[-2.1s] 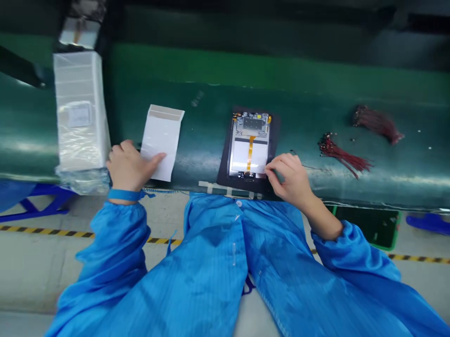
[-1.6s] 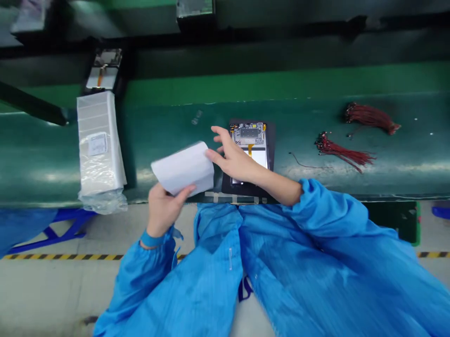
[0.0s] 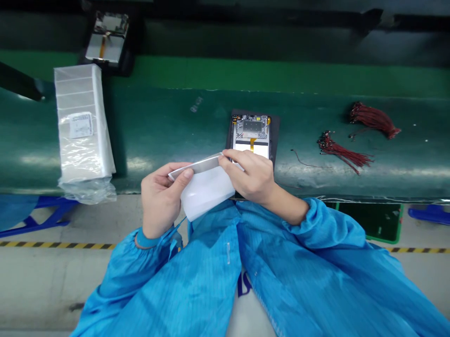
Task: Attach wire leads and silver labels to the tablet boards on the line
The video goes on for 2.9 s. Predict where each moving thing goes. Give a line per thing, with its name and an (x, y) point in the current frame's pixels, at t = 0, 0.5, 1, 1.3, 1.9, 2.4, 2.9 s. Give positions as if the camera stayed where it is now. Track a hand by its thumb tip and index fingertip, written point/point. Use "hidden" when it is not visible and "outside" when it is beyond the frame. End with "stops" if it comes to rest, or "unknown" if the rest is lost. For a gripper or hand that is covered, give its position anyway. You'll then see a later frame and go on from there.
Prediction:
white label backing sheet: (205, 187) (191, 157) (182, 137) stops
silver label strip: (202, 165) (244, 160) (247, 177) stops
left hand: (194, 170)/(190, 168) (182, 129)/(174, 122) (211, 171)/(211, 155) (228, 190)/(239, 177) (233, 189)/(243, 175) (236, 190)/(243, 175) (236, 189)/(247, 174)
right hand: (227, 164)/(216, 164) (256, 163)/(254, 166) (254, 178)/(255, 179) (253, 177)/(254, 179) (255, 178)/(254, 179) (256, 176)/(256, 174) (264, 179)/(262, 171)

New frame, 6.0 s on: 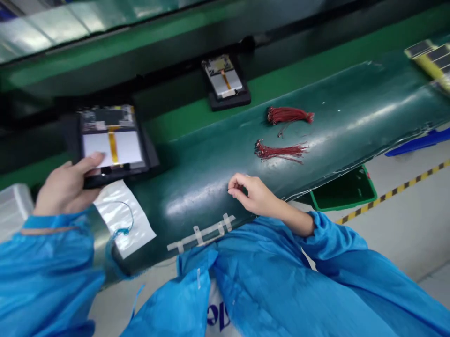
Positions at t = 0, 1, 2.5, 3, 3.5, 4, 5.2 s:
white label backing sheet: (124, 217) (124, 217) (124, 217) (124, 217) (124, 217) (124, 217) (144, 215)
silver label strip: (106, 205) (106, 205) (106, 205) (106, 205) (106, 205) (106, 205) (118, 203)
single thin wire lead: (229, 191) (206, 239) (217, 231) hidden hidden hidden hidden
right hand: (230, 192)/(232, 194) (210, 237)/(210, 242) (221, 234)/(224, 235) (228, 226)/(229, 229) (227, 228)/(227, 230) (222, 219)/(222, 220) (166, 229)/(152, 219)

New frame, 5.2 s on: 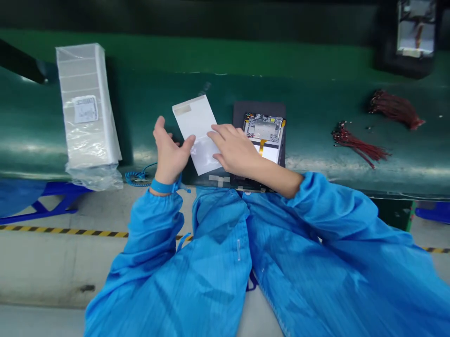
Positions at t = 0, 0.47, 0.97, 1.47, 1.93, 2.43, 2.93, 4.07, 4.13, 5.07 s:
white label backing sheet: (199, 134) (200, 136) (198, 153) (197, 160) (190, 152) (184, 126) (170, 103) stops
silver label strip: (183, 110) (184, 115) (180, 135) (175, 143) (168, 132) (222, 155) (258, 171) (248, 178) stops
left hand: (194, 137)/(166, 118) (193, 126)/(154, 91) (179, 138)/(176, 147) (183, 139)/(184, 139) (177, 133)/(179, 128) unknown
right hand: (217, 156)/(208, 140) (199, 124)/(195, 106) (195, 131)/(195, 133) (193, 135)/(189, 139) (189, 140)/(181, 137) (181, 163)/(167, 165) (269, 173)/(270, 176) (258, 182)/(258, 184) (257, 182)/(258, 184) (275, 184)/(271, 178)

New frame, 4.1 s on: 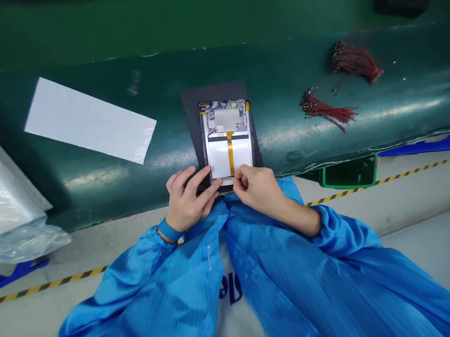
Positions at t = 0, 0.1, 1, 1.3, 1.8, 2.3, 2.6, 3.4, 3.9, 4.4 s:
open tablet on black foam pad: (228, 141) (228, 141) (228, 141) (228, 141) (208, 114) outside stops
thick bundle of red wire leads: (356, 62) (356, 62) (356, 62) (356, 62) (356, 62) (356, 62) (356, 62) (349, 48) (357, 45) (351, 45)
left hand: (215, 191)/(221, 180) (215, 191)/(222, 180) (214, 201)/(224, 185) (223, 197)/(239, 184) (207, 111)/(192, 113) unknown
right hand: (237, 181)/(238, 184) (237, 181)/(237, 183) (255, 179)/(250, 174) (265, 174)/(263, 168) (257, 151)/(251, 128) (374, 101)/(366, 95) (398, 74)/(388, 69) (401, 49)/(393, 54) (415, 48)/(398, 50) (411, 50)/(401, 55)

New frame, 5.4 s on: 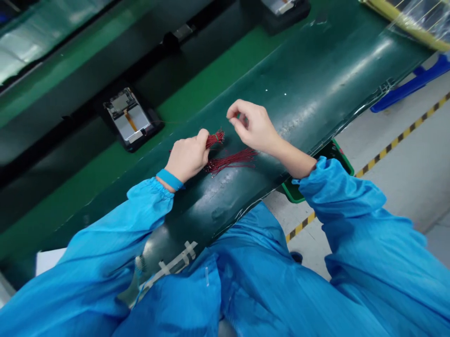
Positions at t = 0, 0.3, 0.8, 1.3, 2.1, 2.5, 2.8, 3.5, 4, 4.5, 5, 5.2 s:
thick bundle of red wire leads: (201, 147) (200, 146) (191, 161) (191, 171) (215, 133) (220, 117) (224, 120) (223, 124) stops
left hand: (206, 147)/(204, 142) (216, 148)/(208, 155) (203, 142)/(197, 159) (208, 152)/(197, 168) (221, 136)/(216, 135) (232, 120)/(225, 113) (243, 130)/(236, 103) (220, 120)/(217, 125) (214, 122)/(209, 124) unknown
right hand: (233, 122)/(226, 123) (208, 139)/(211, 141) (205, 138)/(205, 142) (207, 141)/(205, 144) (253, 120)/(264, 116) (264, 119)/(266, 117) (252, 126)/(254, 123) (261, 119)/(269, 115) (277, 116)/(282, 115) (344, 129)/(339, 148) (322, 166)/(313, 160) (314, 172)/(309, 164)

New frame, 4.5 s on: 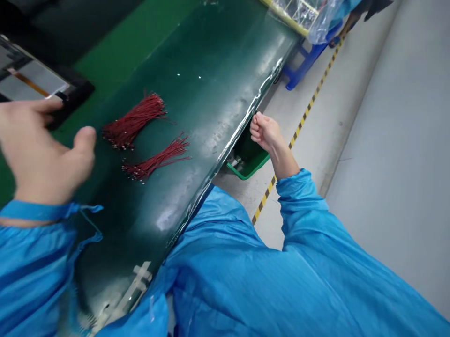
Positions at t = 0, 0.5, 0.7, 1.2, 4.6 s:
right hand: (253, 106)/(257, 124) (241, 142)/(237, 138) (235, 149)/(234, 143) (150, 233)/(147, 244) (156, 142)/(157, 140)

